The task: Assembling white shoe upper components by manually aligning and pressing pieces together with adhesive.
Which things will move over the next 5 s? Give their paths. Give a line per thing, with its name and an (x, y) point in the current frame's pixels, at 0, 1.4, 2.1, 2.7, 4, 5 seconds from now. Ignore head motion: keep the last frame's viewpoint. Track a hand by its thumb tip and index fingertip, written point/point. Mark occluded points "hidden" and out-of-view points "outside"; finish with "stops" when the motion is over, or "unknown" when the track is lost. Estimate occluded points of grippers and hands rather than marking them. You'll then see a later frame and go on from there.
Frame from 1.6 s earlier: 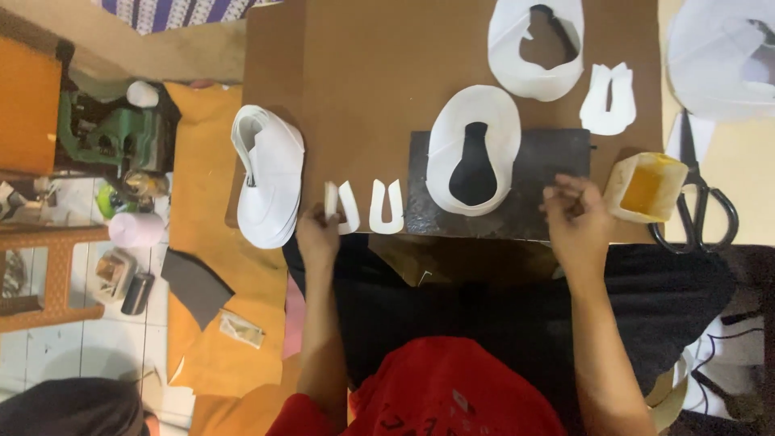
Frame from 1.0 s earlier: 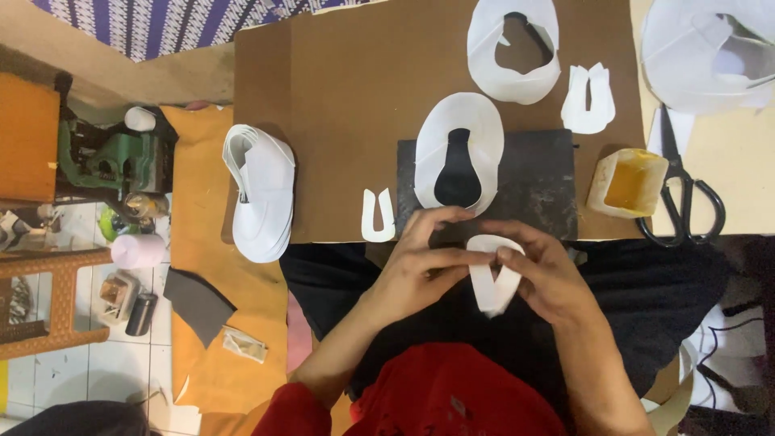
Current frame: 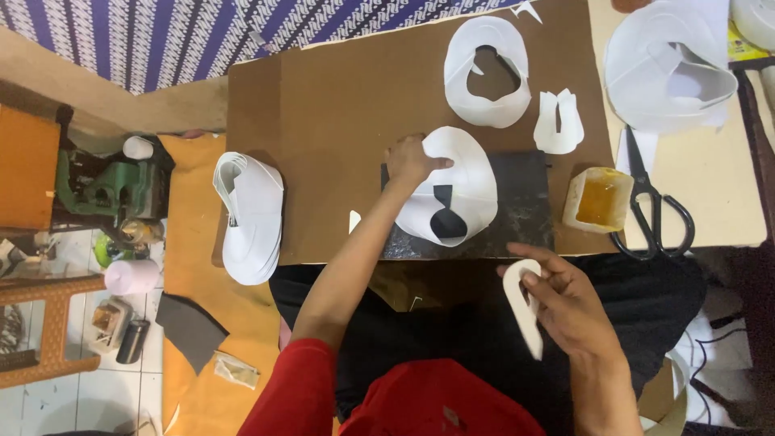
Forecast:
white shoe upper: (448, 184) (473, 242) (475, 242) (450, 250) (469, 233) (460, 226)
white U-shaped eyelet piece: (524, 303) (465, 312) (466, 312) (482, 297) (501, 288) (484, 281)
left hand: (450, 164)/(425, 141) (451, 249)/(443, 270) (453, 252)/(442, 271) (437, 288)/(443, 262) (450, 281)/(443, 274) (447, 276)/(434, 265)
right hand: (524, 281)/(511, 248) (467, 299)/(473, 300) (470, 298)/(473, 305) (476, 290)/(485, 285) (478, 302)/(486, 280) (478, 289)/(492, 273)

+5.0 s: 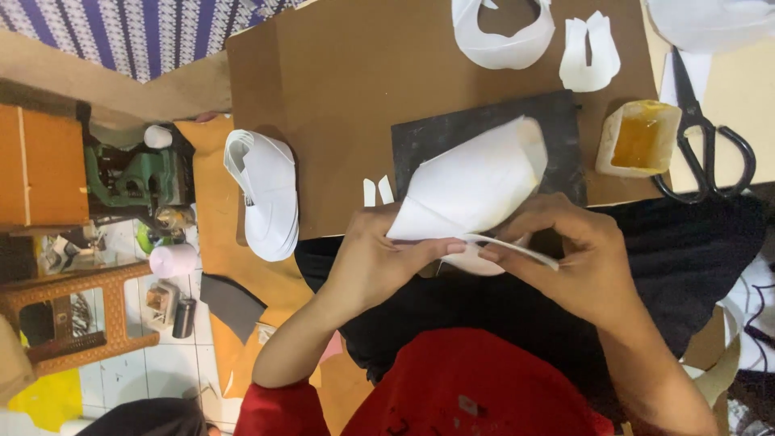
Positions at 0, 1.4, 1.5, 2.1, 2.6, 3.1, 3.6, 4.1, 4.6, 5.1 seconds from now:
white shoe upper: (470, 191) (466, 233) (466, 234) (466, 239) (485, 229) (484, 239) (495, 239) (486, 250) (453, 250) (465, 192)
white U-shaped eyelet piece: (499, 252) (490, 267) (492, 267) (489, 272) (498, 264) (498, 266) (508, 254) (506, 255) (493, 237) (505, 215)
left hand: (452, 251)/(439, 239) (448, 283)/(439, 265) (447, 286)/(441, 263) (445, 288)/(446, 256) (477, 274)/(475, 226) (469, 276)/(468, 230) (478, 267)/(478, 237) (467, 270)/(474, 228) (457, 235)/(453, 211) (467, 224)/(438, 186)
right hand: (493, 261)/(508, 243) (514, 273)/(533, 268) (512, 273)/(535, 272) (509, 264)/(515, 255) (495, 277)/(502, 214) (522, 240)/(536, 237) (507, 248)/(506, 198) (499, 242)/(506, 196) (501, 289)/(485, 242) (497, 239)/(522, 203)

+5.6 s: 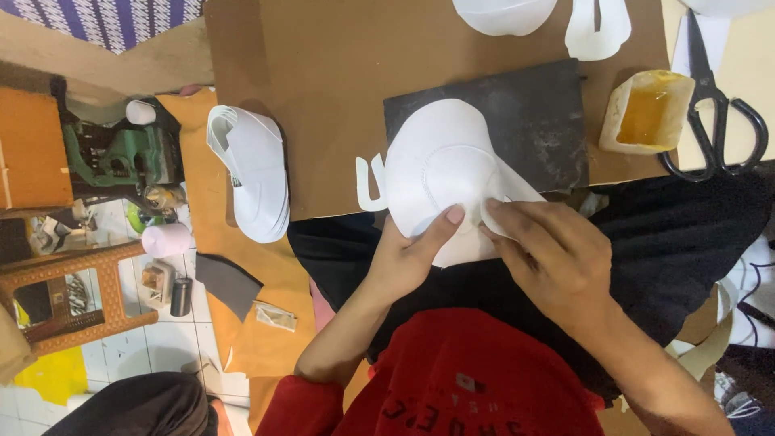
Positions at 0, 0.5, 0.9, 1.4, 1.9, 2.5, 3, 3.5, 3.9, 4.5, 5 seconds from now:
white shoe upper: (453, 179) (445, 176) (449, 177) (450, 191) (452, 197) (453, 199) (440, 178) (434, 172) (436, 158) (435, 174) (433, 159)
white U-shaped eyelet piece: (495, 213) (479, 221) (482, 236) (488, 237) (487, 248) (494, 250) (483, 211) (481, 211) (485, 216) (483, 207) (475, 192)
left hand: (456, 217)/(451, 180) (467, 219)/(444, 169) (470, 209)/(442, 197) (458, 212)/(451, 191) (467, 227)/(456, 188) (473, 236)/(457, 196) (457, 208)/(446, 176) (454, 206)/(441, 183) (456, 210)/(438, 164) (453, 201)/(421, 154) (433, 171)/(419, 155)
right hand: (496, 219)/(492, 202) (475, 255)/(482, 214) (488, 218)/(496, 200) (482, 210)/(487, 204) (482, 224)/(491, 211) (485, 227)/(492, 212) (493, 231)/(496, 212) (496, 231)/(493, 213) (504, 229)/(491, 218) (498, 230)/(498, 217) (503, 234)/(494, 218)

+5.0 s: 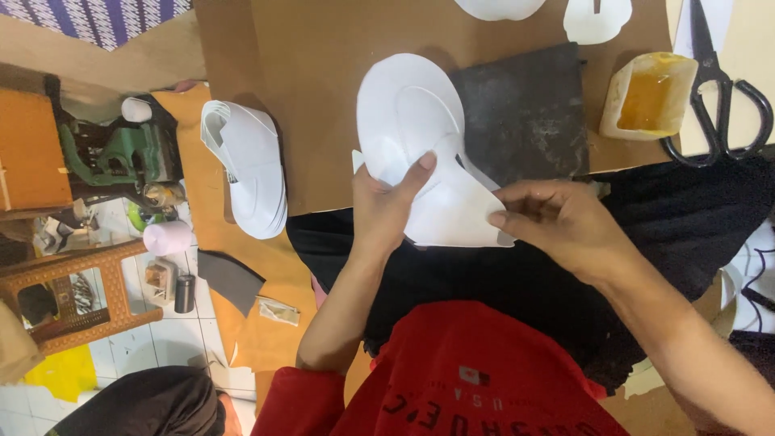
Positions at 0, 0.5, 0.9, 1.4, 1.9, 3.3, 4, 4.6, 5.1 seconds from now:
white shoe upper: (426, 151) (435, 157) (456, 160) (445, 189) (450, 170) (481, 174) (474, 179) (456, 177) (461, 179)
white U-shaped eyelet piece: (470, 184) (487, 195) (483, 184) (487, 214) (465, 157) (453, 172) (472, 166) (484, 188) (487, 188)
left hand: (425, 163)/(412, 147) (422, 148)/(442, 161) (453, 177)/(458, 220) (326, 163)/(426, 158) (435, 220)/(437, 174) (449, 178)/(447, 189) (418, 181)/(432, 170) (472, 214)/(446, 165) (475, 218)/(442, 169)
right hand: (499, 226)/(490, 210) (480, 197)/(485, 211) (472, 192)/(470, 203) (477, 227)/(496, 225) (514, 174)/(500, 173) (463, 224)/(484, 186) (504, 156)/(523, 129) (454, 201)/(478, 207) (461, 193)/(469, 184)

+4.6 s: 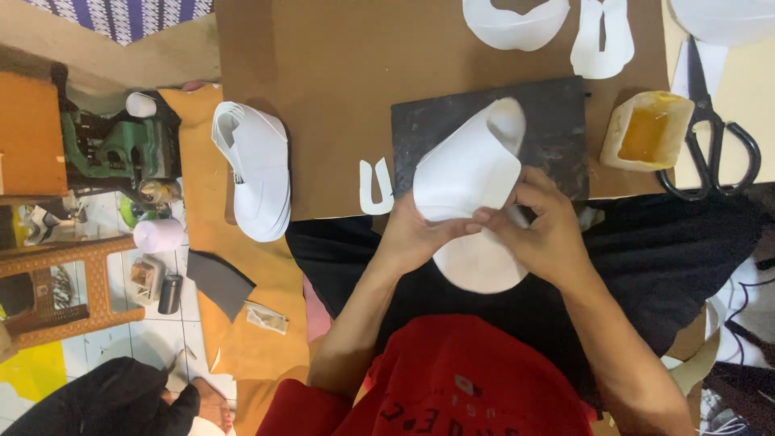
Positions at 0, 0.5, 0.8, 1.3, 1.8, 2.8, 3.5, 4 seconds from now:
white shoe upper: (472, 191) (475, 195) (467, 211) (465, 204) (470, 205) (509, 147) (541, 166) outside
white U-shaped eyelet piece: (499, 203) (499, 205) (486, 211) (491, 207) (497, 220) (501, 202) (526, 216) outside
left hand: (486, 228)/(461, 180) (487, 232)/(455, 184) (485, 219)/(450, 177) (476, 229)/(457, 190) (466, 244)/(459, 209) (462, 199)/(464, 154) (506, 181)/(513, 146) outside
right hand: (471, 214)/(493, 221) (476, 207)/(484, 199) (481, 237)/(490, 217) (470, 249)/(483, 216) (511, 195)/(515, 201) (555, 202)/(560, 160) (566, 197)/(578, 166) outside

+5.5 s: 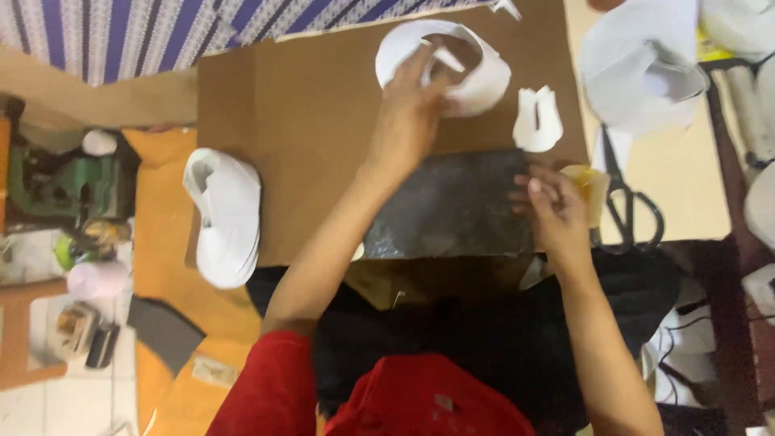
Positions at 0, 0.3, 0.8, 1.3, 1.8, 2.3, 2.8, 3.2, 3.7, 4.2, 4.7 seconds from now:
white shoe upper: (443, 68) (436, 178) (437, 167) (443, 167) (443, 167) (451, 170) (459, 177) (485, 210) (499, 229) stops
white U-shaped eyelet piece: (357, 252) (357, 252) (353, 219) (381, 201) (485, 255) (532, 321) (518, 278) (484, 288) (484, 301) (483, 301) (480, 292)
left hand: (442, 100)/(445, 76) (448, 242)/(446, 230) (352, 229)/(332, 218) (375, 232)/(378, 217) (425, 250)/(447, 225) (445, 139)/(409, 125) (462, 144)/(463, 131) (477, 194)/(466, 216) (496, 221)/(454, 248) (493, 235)/(450, 262) (497, 234)/(453, 258)
right hand: (535, 186)/(532, 169) (480, 183)/(513, 169) (483, 197)/(498, 187) (501, 209)/(469, 214) (502, 246)/(501, 233) (523, 292)/(507, 262) (530, 253)/(528, 256) (493, 267)/(495, 268) (492, 282)/(492, 287) stops

